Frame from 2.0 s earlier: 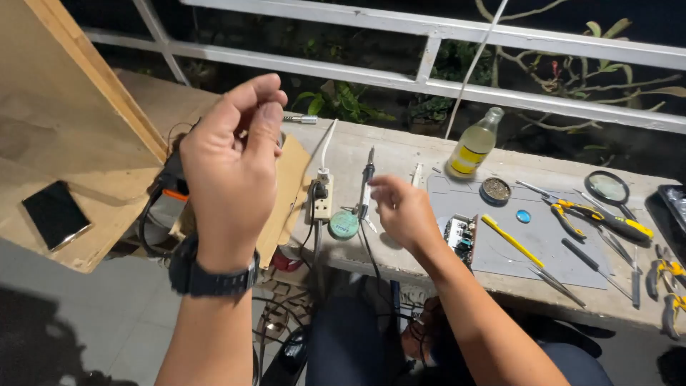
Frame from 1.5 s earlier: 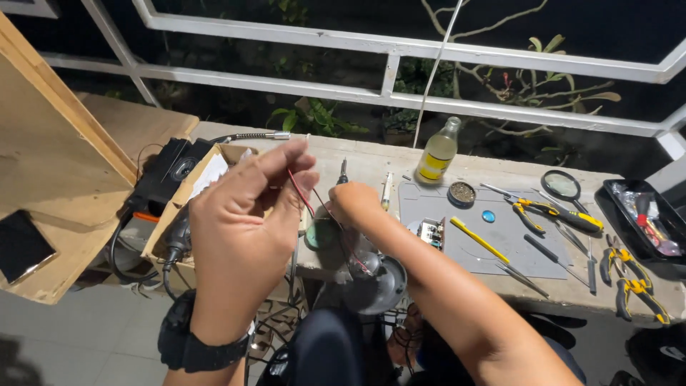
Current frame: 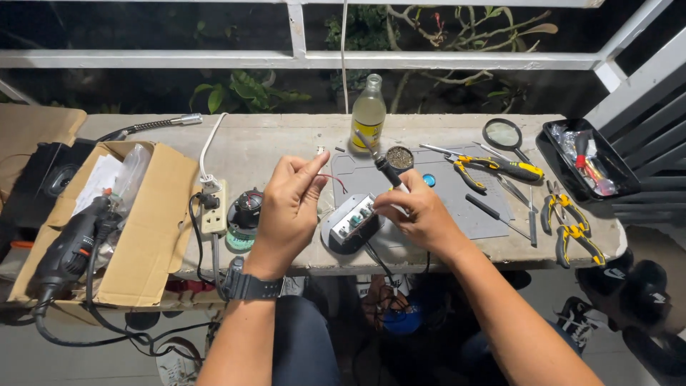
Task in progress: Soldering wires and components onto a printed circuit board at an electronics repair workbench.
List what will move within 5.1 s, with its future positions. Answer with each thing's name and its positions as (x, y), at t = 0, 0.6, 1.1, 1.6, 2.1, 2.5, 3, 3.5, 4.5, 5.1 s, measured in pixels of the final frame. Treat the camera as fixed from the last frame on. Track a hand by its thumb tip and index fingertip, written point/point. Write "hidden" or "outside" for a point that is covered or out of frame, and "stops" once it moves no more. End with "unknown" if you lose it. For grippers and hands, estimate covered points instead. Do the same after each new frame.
soldering iron with white handle: (389, 174) (405, 179) (421, 179) (419, 178) (423, 182) (422, 220) (405, 176) (430, 186) (442, 181) (394, 205)
round black speaker with red and black wires: (249, 212) (249, 212) (249, 212) (249, 212) (249, 212) (249, 212) (249, 212) (262, 214) (272, 217) (272, 217)
green circuit board with black mounting plate: (352, 223) (357, 227) (373, 218) (376, 215) (378, 222) (381, 221) (380, 228) (372, 221) (394, 235) (389, 232)
left hand: (321, 176)/(329, 150) (320, 220)/(326, 217) (334, 197)/(340, 197) (365, 203)/(369, 203) (369, 207)/(373, 206) (368, 205)/(372, 203) (362, 231)/(365, 234) (360, 222)/(367, 224) (365, 221)/(373, 224) (371, 234)/(376, 241)
right hand: (379, 206)/(371, 205) (387, 212)/(387, 211) (404, 210)/(404, 213) (408, 203)/(401, 206) (406, 216)/(407, 214) (398, 256)/(397, 248) (414, 217)/(408, 214) (407, 228)/(414, 208) (428, 217)/(423, 208) (389, 240)/(385, 232)

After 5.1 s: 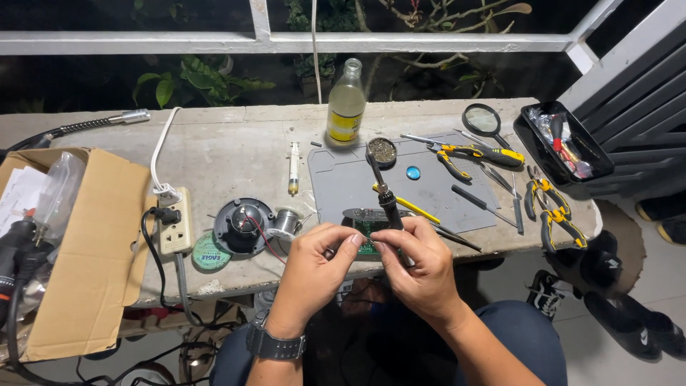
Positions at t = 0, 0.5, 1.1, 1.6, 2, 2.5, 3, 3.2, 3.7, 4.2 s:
soldering iron with white handle: (389, 207) (403, 208) (402, 216) (396, 219) (485, 177) (401, 213) (470, 195) (463, 221) stops
left hand: (359, 237)/(365, 243) (379, 248)/(381, 252) (383, 252)/(385, 257) (380, 255)/(374, 269) (371, 268)/(367, 287) (378, 258)/(384, 262) (365, 249)/(368, 260) (362, 247)/(364, 257) (360, 248)/(362, 259) (354, 247)/(353, 256)
right hand: (379, 242)/(374, 234) (390, 253)/(388, 250) (394, 256)/(392, 253) (394, 265)/(393, 256) (471, 205)/(464, 204) (397, 251)/(386, 242) (472, 216)/(482, 182) (479, 233)/(469, 218) (540, 217)/(550, 202) (537, 217)/(552, 209)

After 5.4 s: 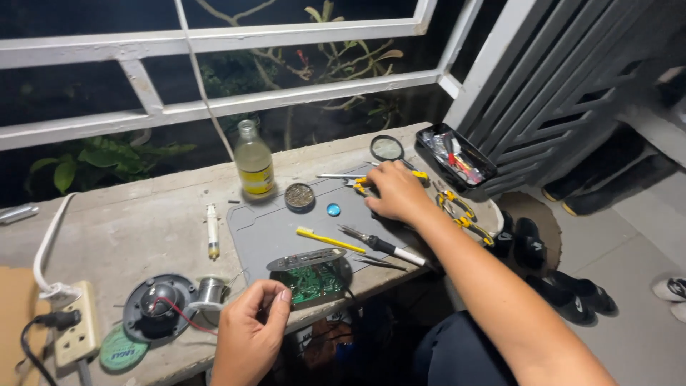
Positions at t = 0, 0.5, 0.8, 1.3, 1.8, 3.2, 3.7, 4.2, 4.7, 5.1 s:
yellow and black cutting pliers: (364, 184) (333, 284) (284, 306) (287, 299) (269, 328) (250, 310) (251, 304) (220, 301) (219, 277) (236, 300)
left hand: (285, 294)/(287, 305) (274, 285)/(280, 291) (254, 287)/(264, 295) (266, 287)/(272, 293) (242, 305)/(244, 324) (222, 303)/(229, 317) (218, 302)/(229, 311) (228, 303)/(217, 327) (199, 285)/(191, 324) (208, 304)/(206, 310)
right hand: (367, 200)/(370, 183) (341, 286)/(330, 273) (292, 315)/(278, 299) (293, 309)/(284, 287) (281, 332)/(262, 332) (251, 319)/(241, 309) (251, 316)/(243, 298) (230, 307)/(213, 288) (218, 270)/(214, 292) (239, 298)/(223, 297)

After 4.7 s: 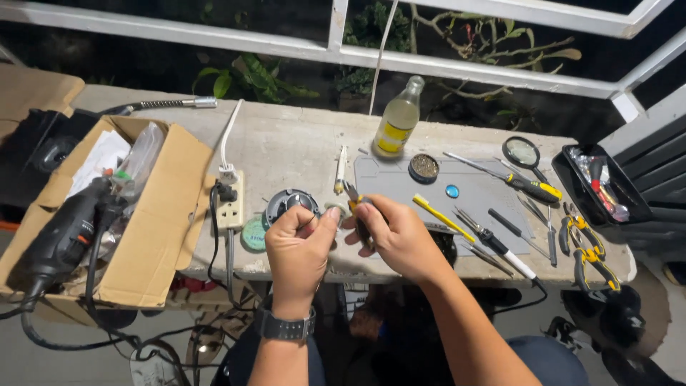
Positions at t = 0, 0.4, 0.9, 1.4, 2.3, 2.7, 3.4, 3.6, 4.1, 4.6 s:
yellow and black cutting pliers: (359, 208) (366, 233) (357, 238) (358, 237) (366, 232) (355, 244) (351, 234) (354, 229) (354, 227) (365, 220)
left hand: (336, 209)/(321, 238) (345, 226)/(340, 231) (338, 219)/(345, 236) (341, 219)/(348, 235) (324, 211)/(337, 225) (325, 208)/(330, 227) (334, 210)/(338, 221) (334, 210)/(340, 220) (332, 206)/(343, 218) (312, 209)/(334, 211)
right hand: (357, 202)/(345, 220) (366, 232)/(349, 227) (362, 238)/(344, 231) (362, 240)/(348, 229) (373, 233)/(352, 226) (361, 246)/(344, 235) (354, 238)/(344, 229) (354, 236)/(346, 226) (358, 232)/(346, 223) (367, 226)/(352, 216)

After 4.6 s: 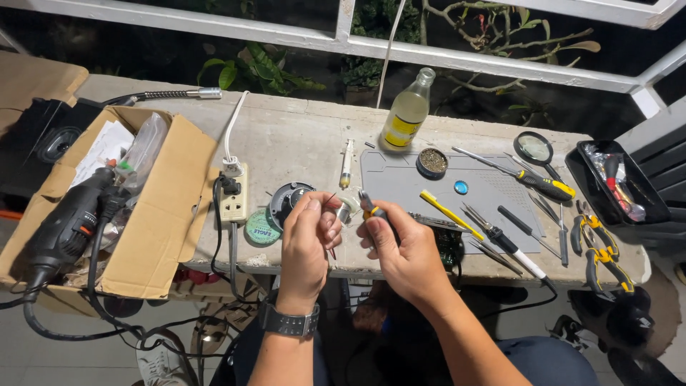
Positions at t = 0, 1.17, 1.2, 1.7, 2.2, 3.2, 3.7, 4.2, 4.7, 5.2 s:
soldering iron with white handle: (505, 241) (505, 241) (505, 241) (505, 241) (505, 241) (505, 241) (498, 241) (556, 234) (553, 235) (550, 210)
yellow and black cutting pliers: (372, 213) (356, 219) (357, 219) (350, 214) (374, 214) (558, 222) stops
left hand: (318, 201)/(340, 203) (333, 195)/(344, 207) (332, 196)/(343, 208) (348, 206)/(325, 236) (352, 207)/(332, 222) (354, 209)/(354, 207) (351, 206)/(354, 214) (368, 207)/(368, 217) (374, 211)/(377, 220) (372, 209)/(376, 224)
right hand: (373, 219)/(359, 208) (358, 226)/(347, 215) (359, 225)/(348, 215) (348, 224)/(341, 207) (379, 216)/(364, 216) (511, 193)/(509, 186) (508, 252)/(508, 246) (561, 255)/(562, 235) (551, 250)/(554, 230) (551, 210)/(593, 225)

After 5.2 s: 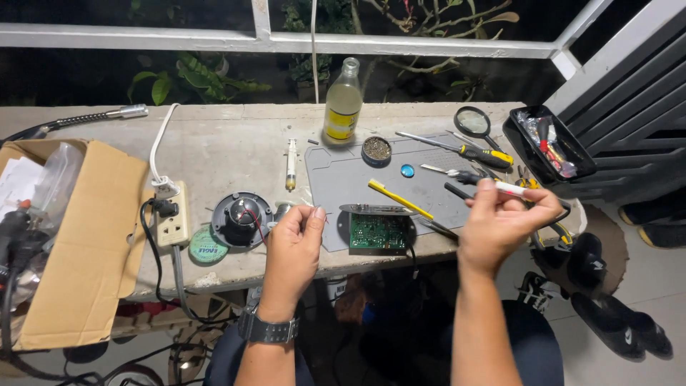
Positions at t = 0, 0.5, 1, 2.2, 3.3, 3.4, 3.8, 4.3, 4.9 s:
soldering iron with white handle: (488, 182) (452, 141) (451, 137) (450, 255) (432, 261) (434, 259) (431, 257) stops
left hand: (318, 209)/(326, 223) (322, 210)/(329, 224) (315, 210)/(321, 221) (344, 237)/(346, 240) (346, 249)/(346, 245) (344, 248)/(344, 247) (347, 257)/(347, 259) (343, 255)/(345, 256) (344, 253)/(345, 254)
right hand: (489, 182)/(527, 190) (457, 137)/(478, 125) (436, 134)/(452, 129) (455, 250)/(454, 248) (426, 253)/(431, 250) (426, 252)/(431, 249) (422, 250)/(429, 246) stops

